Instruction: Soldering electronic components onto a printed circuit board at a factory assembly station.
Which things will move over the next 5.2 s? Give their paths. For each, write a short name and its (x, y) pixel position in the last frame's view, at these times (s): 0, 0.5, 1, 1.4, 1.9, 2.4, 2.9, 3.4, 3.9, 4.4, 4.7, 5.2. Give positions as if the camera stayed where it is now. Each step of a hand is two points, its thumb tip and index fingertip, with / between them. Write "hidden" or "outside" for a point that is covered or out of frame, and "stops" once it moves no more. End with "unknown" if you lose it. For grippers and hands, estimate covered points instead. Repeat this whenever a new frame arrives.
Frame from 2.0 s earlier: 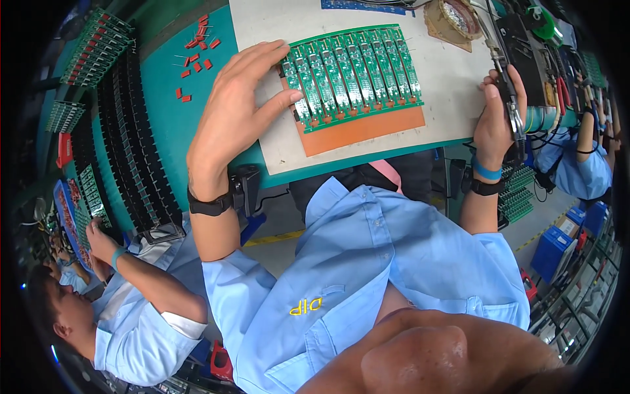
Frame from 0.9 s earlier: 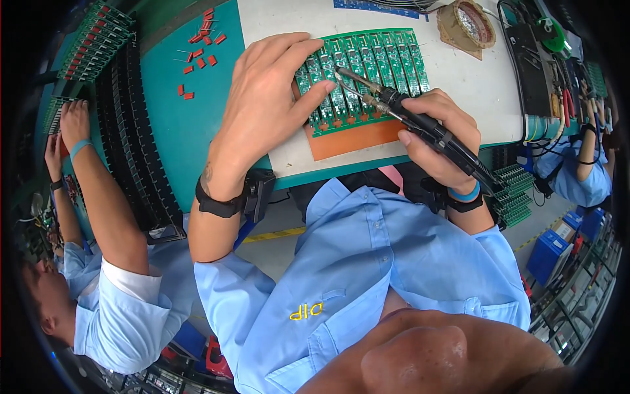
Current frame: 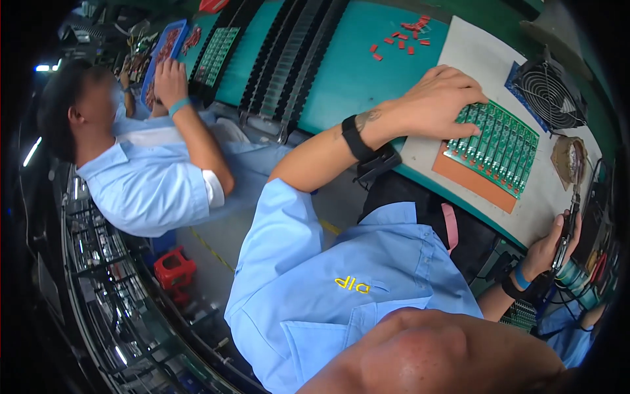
black soldering iron with solder feed tube: (570, 219) (574, 208) (571, 227) (574, 228) (577, 227) (577, 224) (583, 216) (567, 235) (561, 235) (561, 232) (561, 229) (588, 236)
green circuit board panel: (494, 146) (492, 141) (489, 136) (489, 136) (489, 136) (489, 136) (489, 136) (489, 127) (481, 122) (476, 120) (473, 118) (480, 127)
orange support board with black foam strips: (483, 162) (483, 162) (483, 162) (483, 162) (483, 162) (483, 162) (483, 162) (490, 138) (479, 134) (472, 131) stops
left hand: (473, 133)/(483, 102) (485, 120)/(494, 92) (493, 147)/(508, 107) (500, 245)/(525, 230) (509, 250)/(536, 229) (510, 243)/(537, 225) (510, 230)/(530, 211) (549, 185)/(567, 174) (547, 180)/(559, 177) unknown
right hand: (562, 218)/(576, 212) (566, 205)/(578, 199) (564, 219)/(577, 212) (568, 223)/(581, 216) (571, 222)/(583, 215) (570, 220)/(583, 214) (577, 209)/(589, 204) (557, 240)/(571, 230) (553, 238)/(565, 227) (553, 235)/(564, 224) (552, 232)/(563, 220) (583, 228)/(597, 223)

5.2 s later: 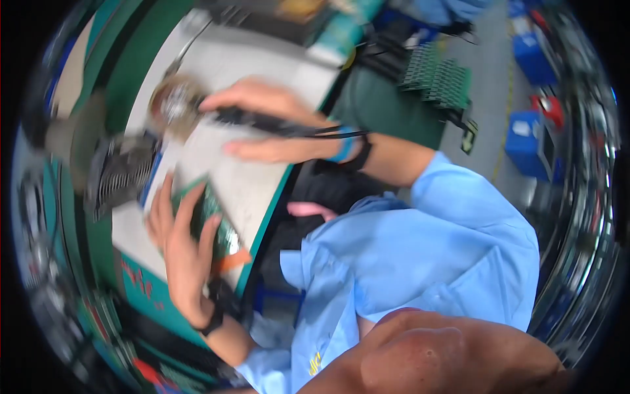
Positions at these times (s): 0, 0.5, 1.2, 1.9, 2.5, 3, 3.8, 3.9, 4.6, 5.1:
black soldering iron with solder feed tube: (246, 117) (291, 100) (226, 176) (229, 248) (213, 236) (218, 239) (233, 260) (236, 260) (226, 257) (215, 225)
green circuit board panel: (208, 221) (195, 210) (208, 209) (208, 209) (213, 215) (212, 214) (215, 224) (216, 224) (207, 231) (207, 231)
orange support board with black foam strips: (211, 233) (199, 226) (215, 226) (215, 226) (220, 234) (220, 234) (212, 237) (213, 237) (206, 243) (206, 243)
left hand: (210, 220)/(196, 189) (224, 213)/(206, 174) (230, 298)/(204, 290) (275, 378)/(256, 376) (242, 328)/(219, 330) (242, 327)/(225, 329) (235, 353)/(220, 356) (235, 354)/(219, 357) outside outside
right hand: (231, 151)/(207, 114) (269, 127)/(255, 87) (222, 189)/(199, 169) (228, 259)/(214, 234) (219, 249)/(201, 224) (223, 250)/(205, 226) (235, 270)/(217, 245) (235, 270)/(218, 245) (220, 265)/(200, 241) (218, 235)/(201, 213)

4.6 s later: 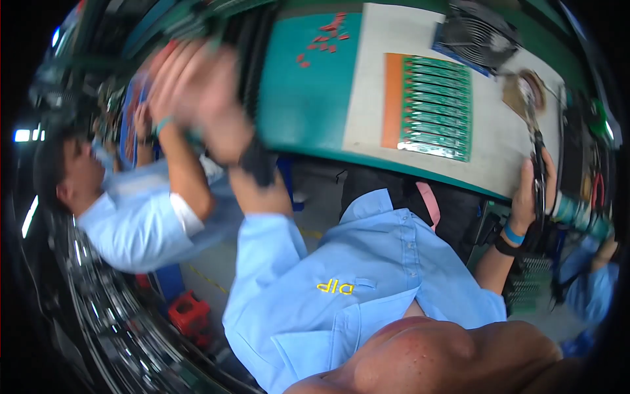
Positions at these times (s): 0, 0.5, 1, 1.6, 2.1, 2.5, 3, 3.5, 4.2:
black soldering iron with solder feed tube: (538, 163) (535, 145) (544, 142) (542, 144) (508, 162) (500, 168) (495, 165) (526, 149) (505, 148)
green circuit board panel: (436, 107) (436, 107) (436, 107) (438, 94) (430, 100) (430, 107) (431, 106) (433, 103) (427, 100)
orange support board with black foam strips: (418, 103) (418, 103) (418, 103) (425, 93) (420, 99) (421, 105) (424, 104) (428, 100) (430, 94)
left hand: (177, 53)/(189, 50) (249, 148)/(271, 156) (405, 34)/(431, 41) (478, 91)/(481, 60) (460, 112)/(479, 74) (456, 115)/(466, 72) (450, 114)/(462, 72) (451, 109)/(469, 71) (453, 92)/(452, 50)
right hand: (527, 154)/(540, 141) (526, 145)/(539, 135) (533, 139)/(546, 130) (533, 140)/(545, 131) (500, 174)/(510, 154) (490, 180)/(499, 161) (488, 177)/(496, 158) (511, 157)/(522, 141) (498, 161)/(503, 140)

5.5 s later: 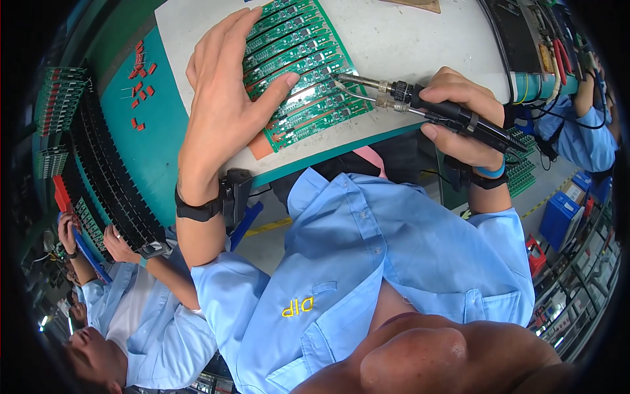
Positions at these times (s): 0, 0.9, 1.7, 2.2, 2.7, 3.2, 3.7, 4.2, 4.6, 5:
black soldering iron with solder feed tube: (433, 106) (457, 72) (423, 101) (425, 97) (432, 86) (417, 81) (445, 68) (422, 73) (409, 65) (411, 64)
green circuit board panel: hidden (299, 71) (294, 72) (293, 71) (293, 69) (287, 68) (279, 71) (283, 67) (277, 64) (277, 64)
right hand: (426, 132)/(423, 94) (447, 100)/(462, 50) (417, 123)/(411, 88) (419, 121)/(414, 84) (424, 114)/(419, 77) (409, 109)/(406, 70) (425, 97)/(432, 55) (416, 100)/(416, 59) (401, 92)/(393, 53) (402, 90)/(393, 52)

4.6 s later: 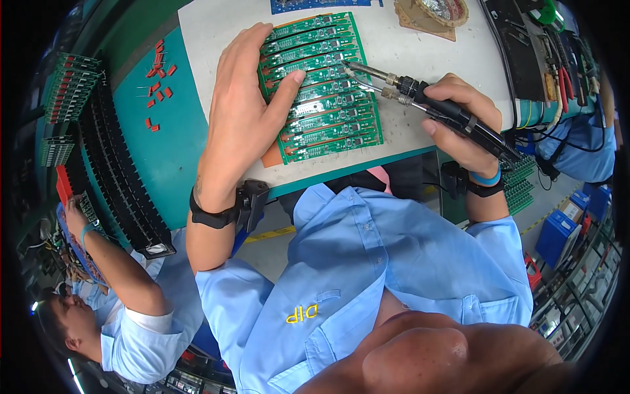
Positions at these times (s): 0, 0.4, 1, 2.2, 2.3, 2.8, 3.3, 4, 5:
black soldering iron with solder feed tube: (436, 102) (438, 102) (501, 94) (456, 119) (461, 116) (453, 103) (471, 95) (455, 87) (504, 132)
green circuit board panel: (319, 87) (318, 86) (323, 90) hidden hidden (332, 102) (334, 100) (333, 101) (328, 126)
orange support board with black foam strips: (298, 98) (298, 98) (302, 101) (314, 107) stops
left hand: (296, 76)/(269, 33) (294, 77)/(265, 33) (304, 81)/(286, 32) unknown
right hand: (426, 124)/(425, 91) (428, 124)/(426, 91) (470, 111)/(495, 76) (446, 139)/(451, 105) (447, 137)/(454, 103) (442, 123)/(444, 88) (452, 116)/(455, 79) (442, 107)/(442, 70) (484, 139)/(508, 106)

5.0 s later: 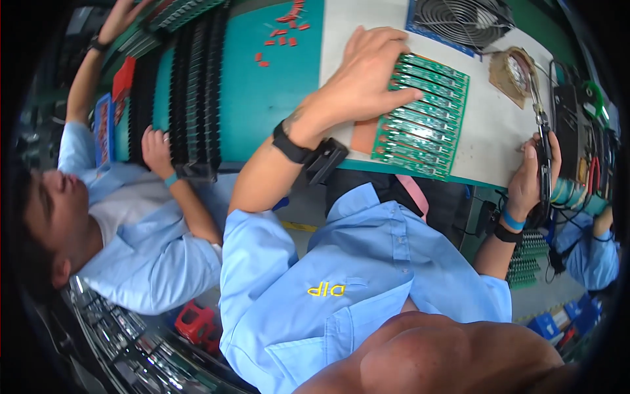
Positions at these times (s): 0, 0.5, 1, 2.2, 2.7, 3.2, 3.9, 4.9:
black soldering iron with solder feed tube: (543, 148) (554, 244) (569, 195) (560, 188) (574, 206) (581, 181) (578, 168) (576, 180)
green circuit board panel: (421, 115) (418, 221) (337, 124) hidden outside stops
left hand: (414, 92)/(406, 48) (418, 207)/(417, 159) (239, 42)/(259, 17) (309, 97)/(256, 64) (314, 98)/(245, 62) (334, 70)/(252, 8) outside outside
right hand: (531, 148)/(548, 133) (546, 244)/(567, 224) (559, 197)/(577, 180) (547, 182)/(564, 169) (561, 201)/(578, 183) (569, 180)/(584, 163) (565, 169)/(580, 152) (564, 178)/(578, 162)

